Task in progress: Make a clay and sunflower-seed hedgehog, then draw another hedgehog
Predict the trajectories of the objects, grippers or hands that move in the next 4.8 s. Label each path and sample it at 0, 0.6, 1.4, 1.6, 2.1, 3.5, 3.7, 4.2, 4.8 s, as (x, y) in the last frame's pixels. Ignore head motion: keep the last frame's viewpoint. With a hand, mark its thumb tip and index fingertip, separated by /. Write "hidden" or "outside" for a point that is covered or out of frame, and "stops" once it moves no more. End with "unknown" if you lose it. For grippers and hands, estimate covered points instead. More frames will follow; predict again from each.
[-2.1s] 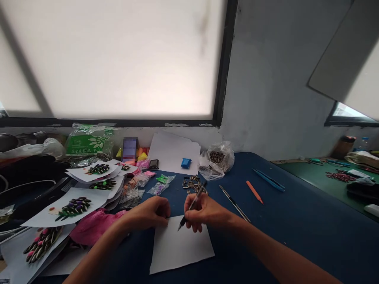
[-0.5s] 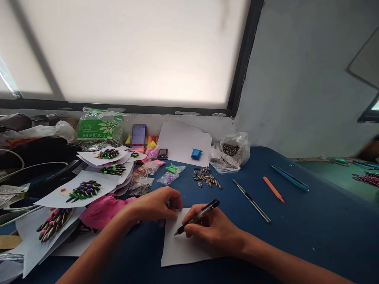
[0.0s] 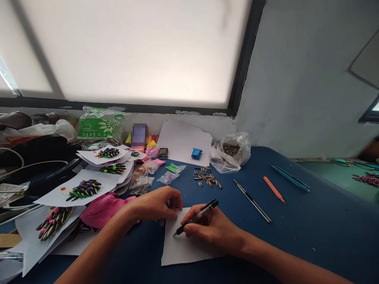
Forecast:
black gel pen: (196, 218) (196, 218) (196, 218) (196, 218) (196, 218) (204, 212) stops
left hand: (173, 217)/(180, 212) (167, 232)/(180, 214) (169, 235)/(181, 214) (169, 234)/(181, 213) (170, 234)/(181, 214) (168, 235)/(180, 215) (168, 235)/(180, 215) (169, 236)/(181, 214) (167, 242)/(181, 213)
right hand: (185, 230)/(181, 229) (185, 229)/(181, 228) (184, 232)/(181, 229) (184, 232)/(181, 230) (185, 232)/(182, 229) (195, 224)/(194, 224) (196, 223)/(194, 223) stops

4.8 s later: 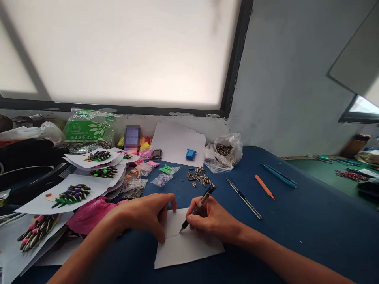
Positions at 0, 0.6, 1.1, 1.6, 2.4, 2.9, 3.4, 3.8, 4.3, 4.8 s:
black gel pen: (197, 209) (197, 209) (198, 208) (199, 206) (201, 205) (208, 205) (214, 207) (218, 208) stops
right hand: (188, 221)/(190, 221) (186, 221)/(189, 221) (186, 215)/(190, 217) (187, 211)/(191, 215) (190, 212)/(193, 215) (196, 212)/(199, 214) (201, 214)/(205, 216) (205, 215)/(210, 218) (201, 213)/(205, 217) (202, 217)/(206, 220)

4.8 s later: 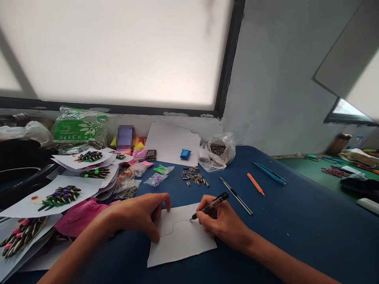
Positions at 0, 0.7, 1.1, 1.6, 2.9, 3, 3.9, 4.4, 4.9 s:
black gel pen: (210, 207) (213, 208) (213, 208) (215, 205) (187, 227) (189, 226) (202, 218) (208, 208) (209, 206)
right hand: (195, 214)/(199, 217) (204, 220)/(206, 221) (204, 221)/(206, 222) (206, 218)/(210, 220) (173, 239)/(168, 242) (174, 239)/(171, 240) (195, 232)/(196, 235) (203, 225)/(204, 227) (204, 220)/(206, 222)

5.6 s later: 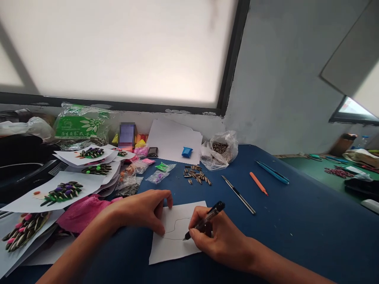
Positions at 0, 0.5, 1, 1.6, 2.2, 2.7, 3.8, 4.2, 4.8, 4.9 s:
right hand: (192, 234)/(194, 237) (191, 236)/(193, 240) (192, 239)/(194, 242) (193, 238)/(195, 240) (194, 240)/(195, 241) (194, 234)/(197, 236) (200, 235)/(202, 237) (200, 233)/(202, 234) (201, 233)/(203, 233) (200, 231)/(203, 231)

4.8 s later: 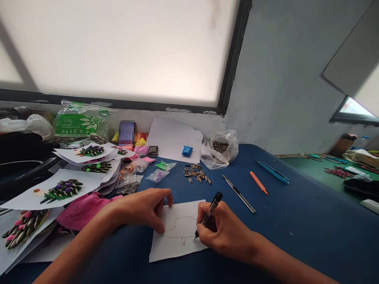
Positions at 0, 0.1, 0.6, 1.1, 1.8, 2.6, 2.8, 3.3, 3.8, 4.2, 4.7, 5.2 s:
black gel pen: (208, 215) (209, 215) (209, 209) (200, 218) (201, 220) (211, 203) (211, 201) (194, 208) (199, 215) (198, 218) stops
left hand: (161, 232)/(170, 210) (161, 232)/(170, 210) (165, 217)/(167, 212) (165, 216)/(167, 212) (164, 217)/(166, 212) (165, 215)/(167, 213) (167, 212)/(168, 207) (165, 210)/(168, 209) (165, 210)/(168, 209) (166, 209)/(167, 206) (167, 214)/(172, 214) (167, 214)/(172, 214)
right hand: (201, 232)/(204, 232) (200, 230)/(204, 229) (194, 215)/(195, 219) (185, 222)/(183, 223) (187, 228)/(187, 233) (195, 211)/(199, 215) (195, 207)/(200, 213) (179, 215)/(181, 220) (181, 222)/(185, 226) (181, 224)/(185, 228) stops

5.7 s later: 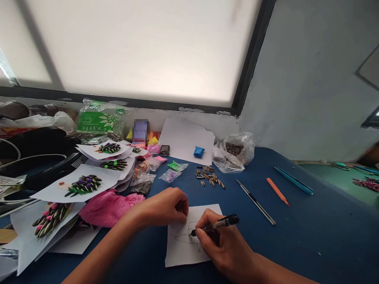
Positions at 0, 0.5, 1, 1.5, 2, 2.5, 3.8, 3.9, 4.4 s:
black gel pen: (214, 226) (214, 226) (224, 215) (217, 221) (217, 221) (220, 218) (223, 215) (223, 215) (220, 219)
right hand: (197, 230)/(200, 237) (197, 231)/(199, 238) (205, 216)/(209, 226) (201, 224)/(199, 227) (201, 225)/(200, 230) (202, 222)/(204, 228) (204, 218)/(209, 226) (205, 217)/(209, 225) (203, 219)/(205, 227)

